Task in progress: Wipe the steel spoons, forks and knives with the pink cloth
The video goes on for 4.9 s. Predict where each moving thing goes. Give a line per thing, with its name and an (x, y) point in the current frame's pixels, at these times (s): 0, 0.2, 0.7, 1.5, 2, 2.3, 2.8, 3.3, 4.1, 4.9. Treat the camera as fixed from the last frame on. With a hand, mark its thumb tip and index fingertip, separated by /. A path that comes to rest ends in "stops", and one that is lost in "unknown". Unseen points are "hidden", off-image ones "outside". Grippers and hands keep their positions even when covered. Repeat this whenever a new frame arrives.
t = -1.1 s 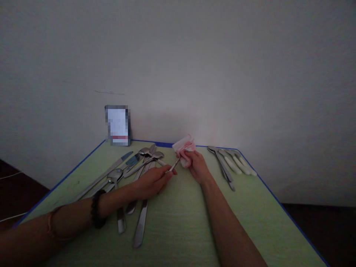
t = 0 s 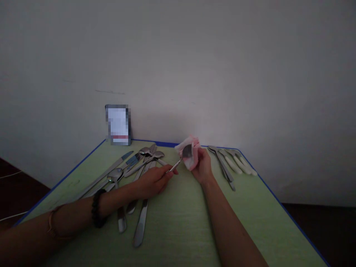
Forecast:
pink and white cloth: (190, 151) (193, 152) (186, 150) (184, 151) (186, 151) (186, 153) (186, 152) (189, 150) (180, 152) (185, 152)
right hand: (194, 147)/(191, 146) (199, 144)/(195, 146) (184, 151)/(185, 145) (184, 151)/(183, 147) (183, 148)/(182, 149) (185, 149)/(183, 153) (183, 150)/(183, 146) (188, 146)/(185, 144) (180, 145)/(176, 148) (187, 142)/(180, 155)

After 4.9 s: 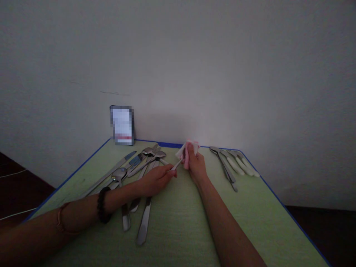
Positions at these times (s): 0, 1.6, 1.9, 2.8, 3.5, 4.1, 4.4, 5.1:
pink and white cloth: (188, 153) (187, 151) (187, 152) hidden (191, 153) (196, 154) stops
left hand: (174, 170)/(174, 177) (180, 174)/(170, 183) (179, 175)/(170, 184) (178, 168)/(167, 181) (179, 169)/(165, 184) (179, 170)/(166, 184) (178, 171)/(164, 186) (180, 170)/(168, 183)
right hand: (189, 143)/(183, 155) (191, 142)/(183, 146) (185, 150)/(184, 147) unknown

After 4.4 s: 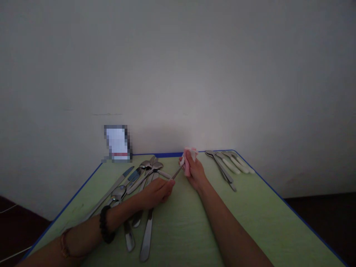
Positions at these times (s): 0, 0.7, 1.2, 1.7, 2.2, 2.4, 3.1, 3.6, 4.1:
right hand: (187, 149)/(183, 155) (192, 147)/(186, 152) (181, 153)/(181, 153) (195, 147)/(187, 150) (183, 152)/(183, 152) stops

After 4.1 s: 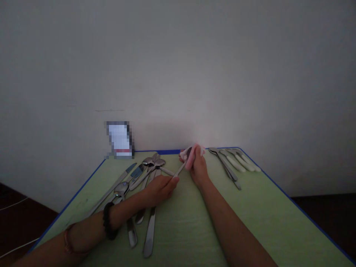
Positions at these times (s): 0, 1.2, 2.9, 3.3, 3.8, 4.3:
pink and white cloth: hidden (189, 156) hidden (181, 154) (180, 152) (180, 151)
steel spoon: (182, 167) (180, 169) (180, 178) (179, 175) (177, 175) (177, 173)
left hand: (179, 178)/(170, 193) (179, 181)/(168, 193) (183, 192)/(173, 197) (179, 194)/(171, 195) (177, 191)/(169, 193) (176, 190)/(169, 193)

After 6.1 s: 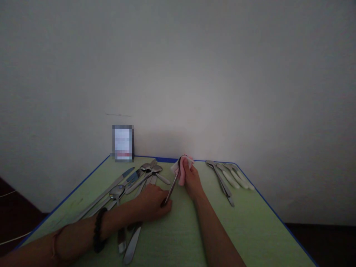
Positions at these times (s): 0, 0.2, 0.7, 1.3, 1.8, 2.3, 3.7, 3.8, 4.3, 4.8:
pink and white cloth: (182, 168) (182, 166) (188, 165) (186, 165) (187, 166) (185, 167) (182, 168) (185, 167) (184, 167) (189, 166)
steel spoon: (174, 184) (175, 181) (177, 180) (177, 178) (177, 180) (176, 179) (175, 177) (176, 176) stops
left hand: (169, 201)/(164, 205) (170, 199)/(165, 203) (173, 193)/(163, 203) (171, 189)/(164, 200) (172, 192)/(164, 202) (172, 190)/(164, 201) stops
right hand: (185, 158)/(177, 160) (184, 159)/(178, 165) (193, 155)/(187, 157) (188, 157)/(185, 160) (188, 157)/(184, 160) (186, 158)/(183, 162) (183, 159)/(179, 163) (187, 156)/(184, 160) (184, 159)/(181, 165) (193, 155)/(189, 158)

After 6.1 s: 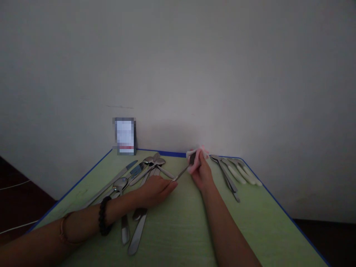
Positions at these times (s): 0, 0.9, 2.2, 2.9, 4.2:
pink and white cloth: (196, 159) (192, 160) (187, 138) (188, 143) (175, 160)
steel spoon: (183, 171) (181, 170) (181, 165) (179, 166) (172, 165)
left hand: (176, 182)/(165, 196) (176, 180)/(165, 193) (178, 189)/(177, 187) (176, 188)/(172, 191) (174, 184)/(172, 186)
right hand: (199, 148)/(195, 150) (191, 150)/(188, 153) (179, 135)/(177, 133) (179, 138)/(178, 138) (164, 161)/(168, 168)

